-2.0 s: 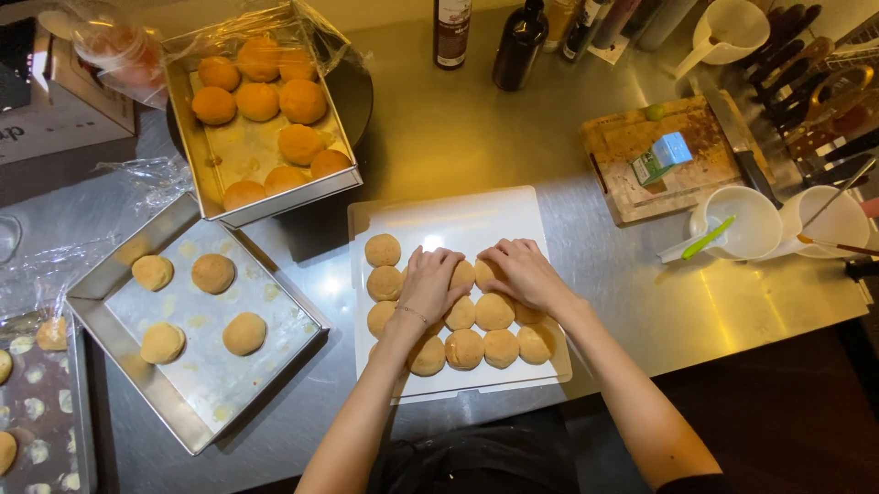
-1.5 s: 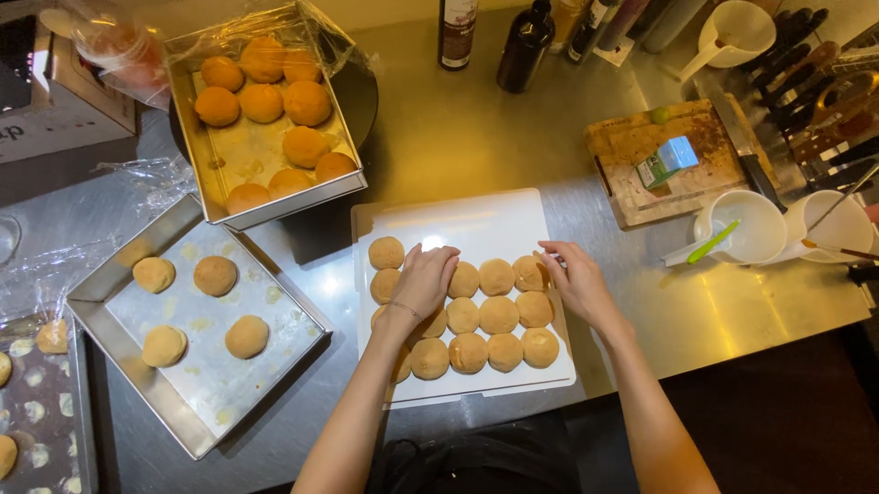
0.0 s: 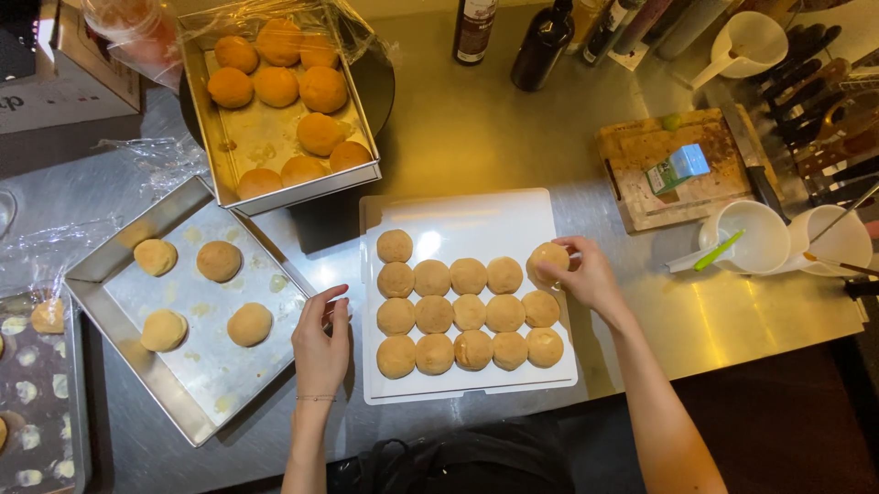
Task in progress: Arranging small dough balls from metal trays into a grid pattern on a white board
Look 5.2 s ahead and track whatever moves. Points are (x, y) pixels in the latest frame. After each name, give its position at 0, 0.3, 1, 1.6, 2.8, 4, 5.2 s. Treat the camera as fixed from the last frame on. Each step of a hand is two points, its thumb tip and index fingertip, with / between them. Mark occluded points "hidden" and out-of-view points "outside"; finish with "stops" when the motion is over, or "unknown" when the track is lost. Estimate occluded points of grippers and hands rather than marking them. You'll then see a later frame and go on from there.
golden dough ball: (349, 156) (349, 156) (349, 156) (349, 156) (151, 137) hidden outside
left hand: (338, 301)/(345, 288) (340, 299)/(345, 287) (382, 302)/(359, 287) (242, 171)/(234, 144) outside unknown
right hand: (538, 268)/(556, 245) (539, 263)/(555, 271) (569, 269)/(564, 271) (481, 167)/(471, 153) (153, 136)/(144, 110) unknown

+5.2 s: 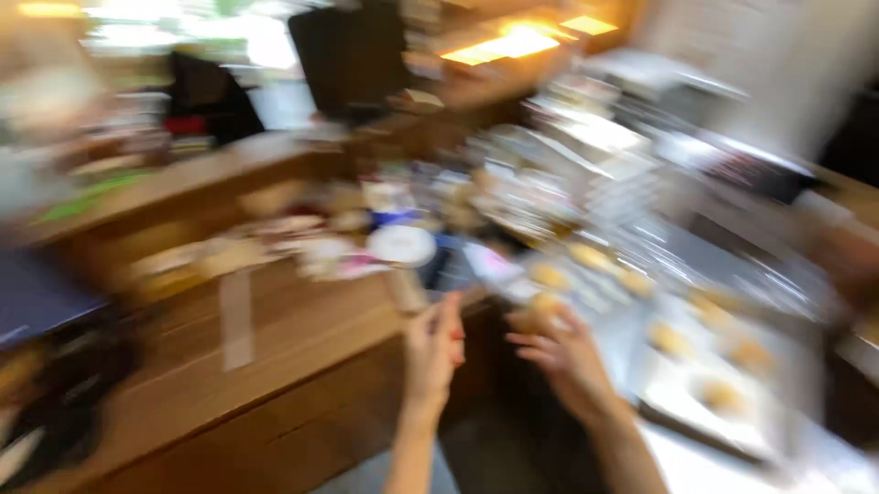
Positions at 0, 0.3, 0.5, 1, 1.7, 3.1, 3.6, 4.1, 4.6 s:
golden dough ball: (540, 316) (787, 464) outside outside outside stops
golden dough ball: (548, 276) (548, 276) (548, 276) (548, 276) (548, 276) (556, 290) (815, 368) outside (722, 400)
golden dough ball: (722, 398) (722, 398) (722, 398) (722, 398) (722, 398) (722, 398) (722, 398) (722, 398) (762, 428)
left hand: (451, 299)/(449, 334) (667, 448)/(667, 443) outside outside outside (551, 303)/(560, 277) (820, 386)/(818, 373) outside (714, 425)/(736, 394)
right hand: (546, 325)/(543, 311) (797, 472)/(799, 453) outside outside outside (749, 382)/(746, 377) outside outside (748, 427)/(754, 415)

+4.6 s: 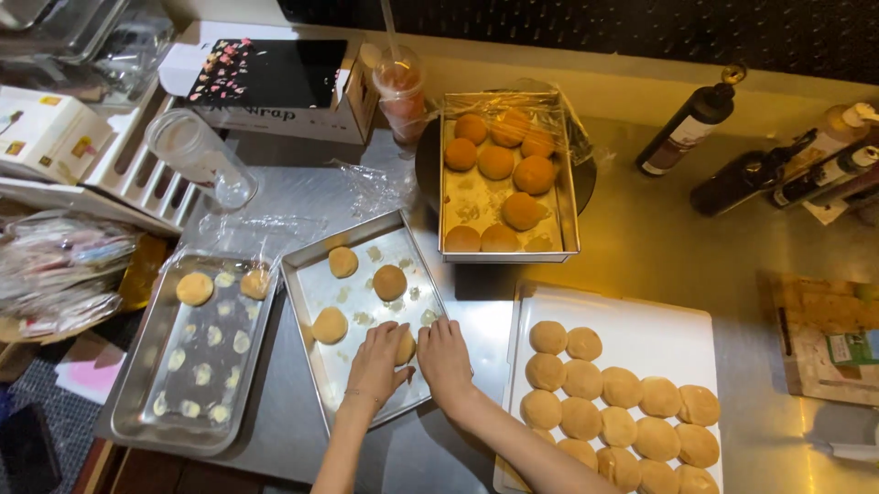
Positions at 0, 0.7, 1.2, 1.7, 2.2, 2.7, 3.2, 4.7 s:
golden dough ball: (401, 346) (379, 346) stops
browned dough ball: (389, 283) (389, 283) (389, 283) (389, 283) (389, 283) (389, 283) (389, 283) (646, 336)
clear plastic wrap sheet: (508, 113) (508, 113) (503, 109) (509, 103) (506, 94) stops
left hand: (410, 371)/(407, 327) (382, 319)/(378, 302) (366, 308)/(371, 291) (464, 256)/(431, 249) (461, 253)/(449, 251) (387, 327)/(379, 315) (280, 414)/(273, 404) (656, 359)/(639, 320)
right hand: (430, 350)/(428, 334) (496, 226)/(483, 202) (510, 157)/(507, 145) (580, 100)/(562, 97) (535, 121)/(538, 114) (501, 168)/(494, 141) (483, 174)/(494, 136) (691, 332)/(676, 328)

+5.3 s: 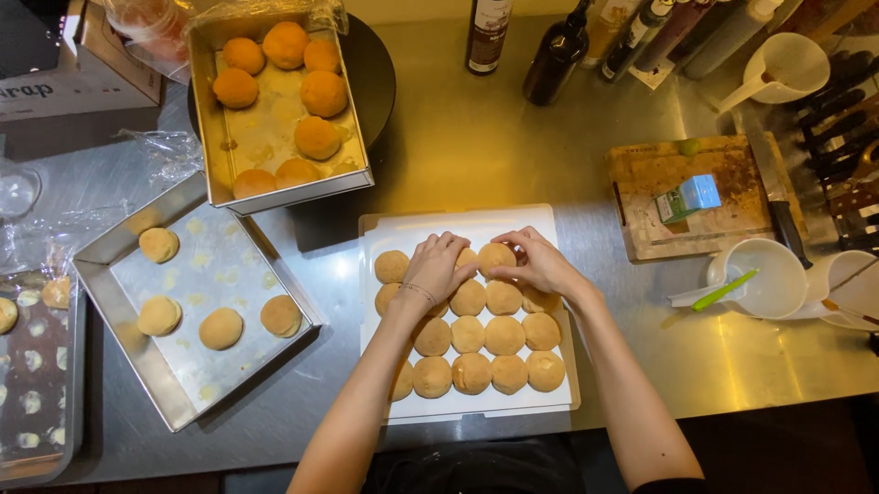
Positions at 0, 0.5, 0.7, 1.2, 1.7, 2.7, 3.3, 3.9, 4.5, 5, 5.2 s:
golden dough ball: (280, 316) (280, 316) (280, 316) (306, 306) (498, 249) (530, 261) stops
golden dough ball: (4, 316) (4, 316) (4, 316) (4, 316) (4, 316) (4, 316) (4, 316) (27, 314) outside (48, 392) (298, 282)
golden dough ball: (58, 292) (58, 292) (58, 292) (58, 292) (58, 292) (58, 292) (58, 292) (58, 292) (69, 292) (159, 322) (392, 243)
left hand: (478, 265)/(469, 247) (335, 312)/(332, 293) (210, 369)/(205, 350) (142, 390)/(142, 377) (233, 332)/(233, 317) (511, 274)/(501, 247) (225, 338)/(207, 311) (56, 332)/(14, 297) outside (21, 402)/(80, 362) (319, 296)/(304, 260)
right hand: (493, 275)/(494, 243) (479, 278)/(485, 250) (440, 258)/(450, 225) (296, 327)/(297, 302) (492, 277)/(489, 227) (538, 262)/(541, 244) (577, 240)/(586, 233) (107, 354)/(117, 340) (75, 313)/(68, 299) (152, 332)/(180, 291) (379, 255)/(413, 200)

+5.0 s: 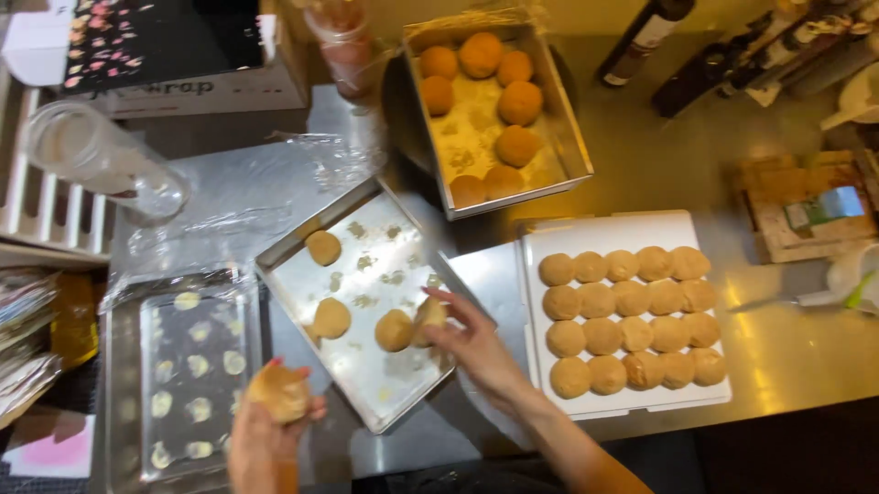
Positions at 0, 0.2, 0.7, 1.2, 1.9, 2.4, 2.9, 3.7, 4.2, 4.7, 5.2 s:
golden dough ball: (279, 394) (529, 281) (552, 233) stops
golden dough ball: (430, 320) (621, 243) (596, 227) (588, 233) stops
golden dough ball: (514, 67) (514, 67) (514, 67) (514, 67) (514, 67) (514, 67) (514, 63) (551, 29) (646, 226) (633, 226) (618, 226)
left hand: (265, 404)/(279, 364) (553, 295)/(517, 260) (567, 220)/(545, 219) (544, 223)/(537, 225) (561, 279)/(554, 269) (434, 246)/(451, 244) (414, 254)/(420, 242) (434, 124)/(429, 107) (499, 172)/(491, 146) (605, 234)/(609, 222) (600, 242)/(595, 215)
right hand: (425, 330)/(424, 290) (603, 255)/(633, 203) (598, 234)/(584, 208) (592, 239)/(587, 220) (632, 124)/(621, 113) (493, 159)/(479, 146) (535, 65)/(530, 55) (525, 44)/(555, 9) (625, 240)/(641, 204) (651, 216)/(634, 194) (607, 236)/(609, 213)

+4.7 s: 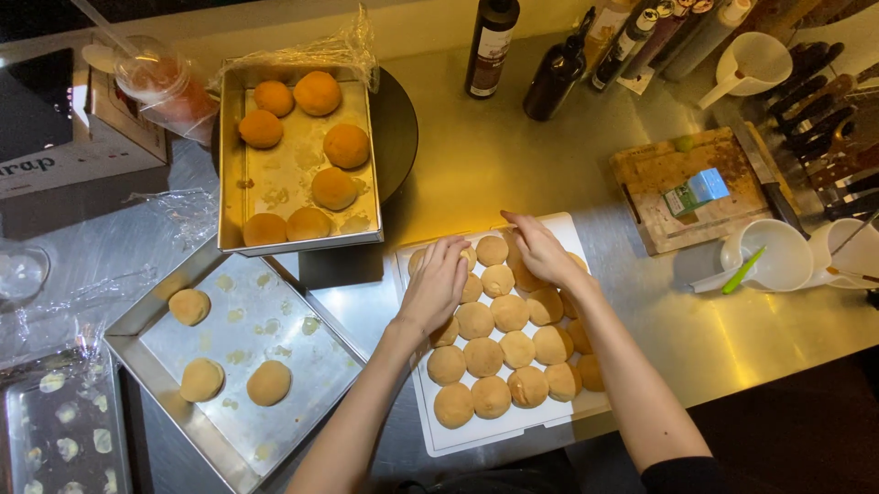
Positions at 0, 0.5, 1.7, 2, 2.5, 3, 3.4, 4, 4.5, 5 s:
golden dough ball: (269, 383) (269, 383) (244, 388) (350, 341) (562, 177) (523, 236) (522, 240) (525, 242) (523, 241) (488, 250)
large golden dough ball: (346, 145) (346, 145) (346, 145) (346, 145) (346, 145) (346, 145) (336, 134) (435, 196) (390, 340) (338, 359)
left hand: (464, 263)/(470, 248) (469, 268)/(462, 241) (132, 435)/(134, 412) (161, 367)/(173, 340) (358, 164)/(343, 136) (349, 163)/(338, 122) (344, 155)/(325, 116) (450, 210)/(418, 176) (399, 341)/(383, 327) (345, 358)/(331, 344)
right hand: (516, 234)/(500, 214) (486, 258)/(488, 233) (234, 413)/(247, 368) (336, 375)/(361, 309) (549, 186)/(561, 152) (526, 250)/(513, 221) (536, 229)/(524, 223) (571, 205)/(558, 203) (513, 248)/(517, 225) (476, 267)/(479, 237)

